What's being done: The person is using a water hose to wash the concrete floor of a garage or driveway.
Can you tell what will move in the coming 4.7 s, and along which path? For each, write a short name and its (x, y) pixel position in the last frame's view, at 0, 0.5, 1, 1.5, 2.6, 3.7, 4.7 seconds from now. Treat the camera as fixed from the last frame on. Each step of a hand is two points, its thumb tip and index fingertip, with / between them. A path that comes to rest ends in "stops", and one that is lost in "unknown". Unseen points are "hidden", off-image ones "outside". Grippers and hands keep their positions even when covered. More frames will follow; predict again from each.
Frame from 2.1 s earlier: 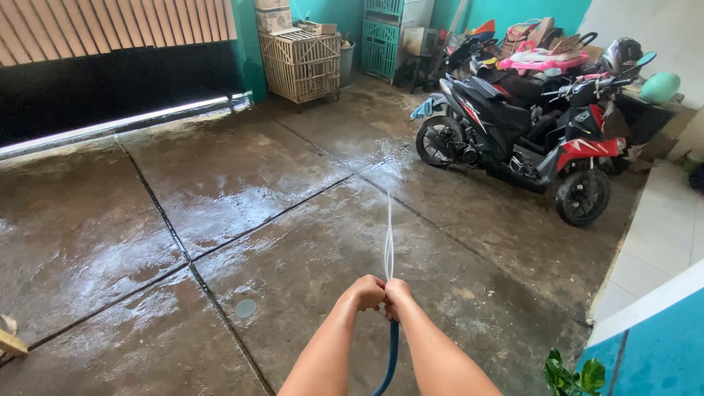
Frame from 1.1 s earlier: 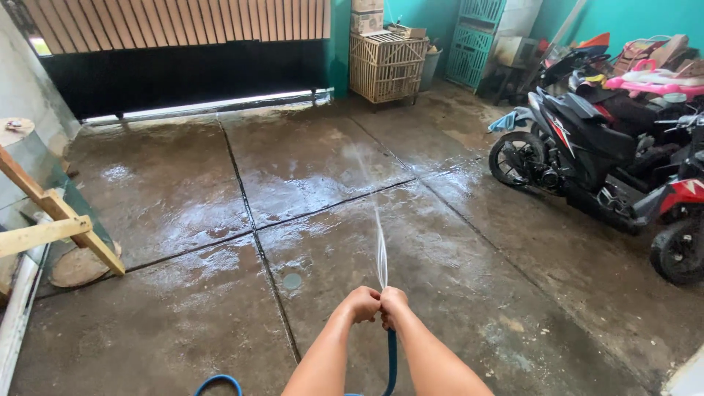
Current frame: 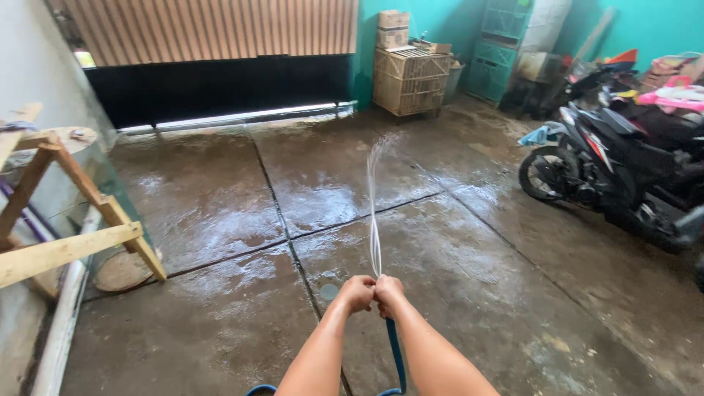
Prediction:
blue water hose: (395, 343) (378, 315) (403, 310) (399, 315) (376, 282) (390, 244) (371, 259)
left hand: (377, 286)/(380, 285) (353, 251)/(363, 261) (371, 249)/(382, 268) (371, 248)/(392, 255) (347, 226)/(356, 239) (351, 197)/(359, 205) (335, 217)/(342, 222)
right hand: (381, 277)/(376, 290) (347, 250)/(349, 262) (369, 252)/(369, 273) (373, 250)/(377, 255) (364, 230)/(356, 246) (371, 193)/(369, 212) (352, 210)/(354, 229)

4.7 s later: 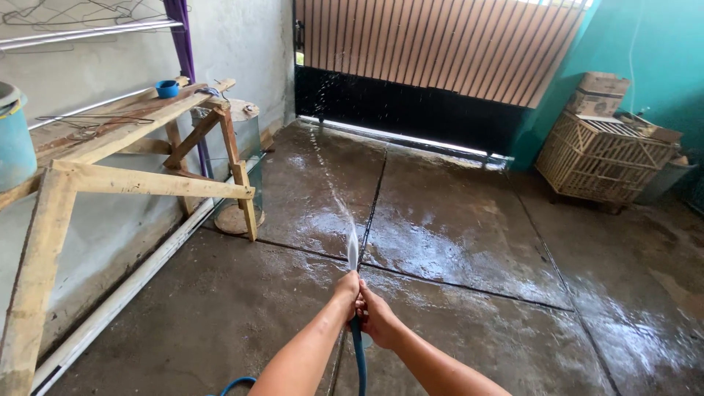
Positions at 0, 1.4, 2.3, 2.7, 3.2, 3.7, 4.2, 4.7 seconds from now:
blue water hose: (359, 345) outside (366, 383) (344, 383) (350, 395) outside outside outside
left hand: (357, 275)/(360, 285) (398, 312)/(398, 328) (397, 300)/(397, 315) (384, 306)/(386, 325) (393, 318)/(396, 338) (427, 353)/(429, 374) (432, 355)/(432, 373) (417, 342)/(419, 364)
right hand: (363, 280)/(355, 302) (407, 316)/(391, 333) (397, 299)/(378, 318) (379, 303)/(361, 323) (390, 317)/(369, 333) (428, 355)/(403, 370) (433, 356)/(408, 372) (418, 343)/(395, 363)

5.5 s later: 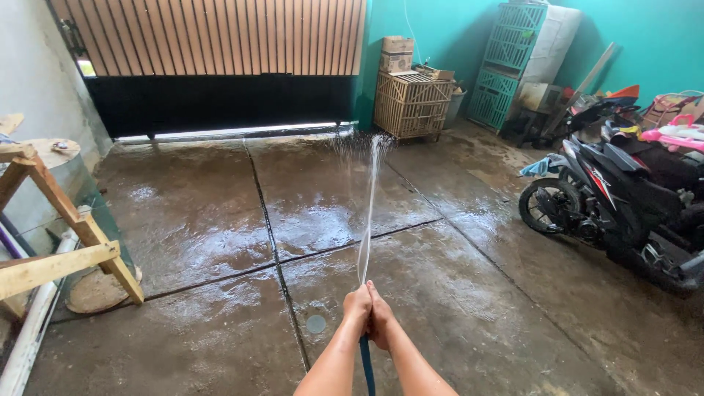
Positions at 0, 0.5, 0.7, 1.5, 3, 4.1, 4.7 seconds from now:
blue water hose: (366, 359) (378, 363) (396, 363) (444, 375) outside outside outside
left hand: (364, 284)/(370, 298) (375, 287)/(380, 300) (394, 287)/(398, 300) (435, 295)/(436, 308) (388, 319)/(390, 336) (441, 337)/(438, 353) (424, 338)/(423, 355)
right hand: (369, 280)/(356, 306) (382, 284)/(371, 309) (402, 284)/(390, 309) (449, 292)/(433, 318) (396, 322)/(382, 353) (454, 341)/(434, 369) (436, 340)/(419, 370)

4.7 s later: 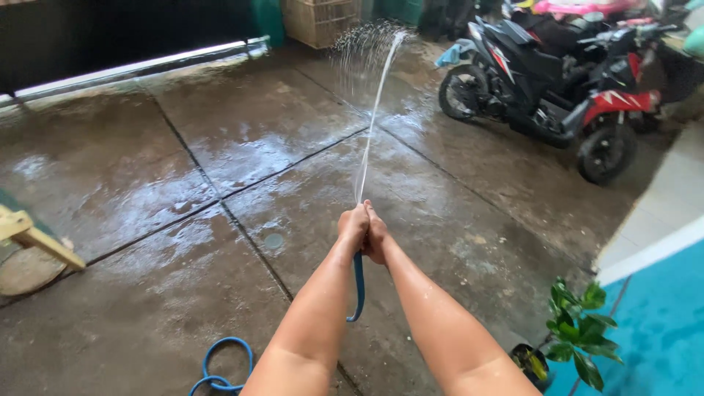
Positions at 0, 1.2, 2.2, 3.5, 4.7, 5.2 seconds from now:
blue water hose: (360, 284) (334, 278) (344, 290) (377, 284) (343, 282) (330, 271)
left hand: (360, 203)/(363, 218) (313, 195)/(323, 209) (323, 204)/(333, 218) (340, 203)/(350, 215) (299, 194)/(294, 204) (310, 201)/(307, 209)
right hand: (367, 199)/(359, 225) (319, 190)/(316, 219) (330, 201)/(329, 231) (346, 202)/(349, 230) (276, 236)/(295, 252) (296, 197)/(299, 213)

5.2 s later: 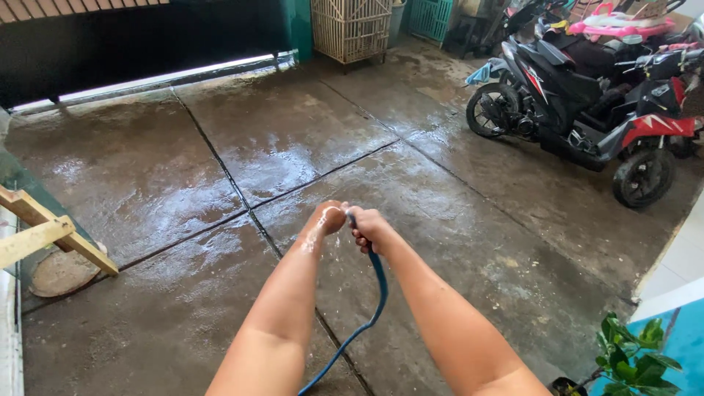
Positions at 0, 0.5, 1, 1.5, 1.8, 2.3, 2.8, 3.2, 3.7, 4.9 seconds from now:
blue water hose: (383, 288) (372, 265) (408, 228) (484, 142) (470, 140) (394, 191) (385, 206) (363, 211) (351, 206) (364, 201)
left hand: (357, 213)/(352, 221) (395, 176)/(386, 197) (451, 146)/(446, 167) (484, 135)/(469, 156) (469, 133)/(457, 150) (414, 130)/(409, 144) (377, 150)/(369, 163) (352, 159)/(357, 166) (340, 144)/(346, 153) (342, 150)/(349, 155)
right hand: (350, 209)/(354, 225) (399, 171)/(390, 179) (419, 129)/(419, 144) (435, 145)/(436, 143) (434, 153)/(435, 150) (408, 143)/(407, 150) (379, 137)/(371, 149) (357, 160)/(352, 172) (343, 145)/(337, 159) (344, 149)/(341, 162)

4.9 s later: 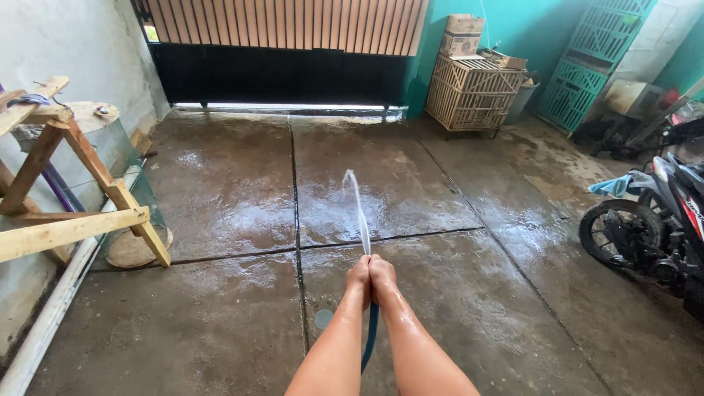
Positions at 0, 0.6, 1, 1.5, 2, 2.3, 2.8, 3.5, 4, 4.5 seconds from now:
blue water hose: (373, 328) (370, 332) (371, 330) (390, 331) (373, 331) (366, 333) (371, 334) (374, 326) (364, 318) (366, 322)
left hand: (369, 255)/(377, 262) (363, 254)/(371, 263) (365, 252)/(374, 259) (388, 246)/(391, 272) (349, 246)/(365, 262) (347, 251)/(365, 268) (353, 255)/(370, 272) (350, 250)/(367, 263) (341, 248)/(353, 261) (345, 249)/(360, 262)
right hand: (372, 255)/(365, 266) (368, 256)/(360, 268) (371, 253)/(363, 266) (390, 251)/(385, 266) (373, 251)/(368, 266) (364, 251)/(352, 265) (368, 254)/(359, 269) (363, 251)/(355, 264) (352, 237)/(346, 258) (358, 244)/(348, 260)

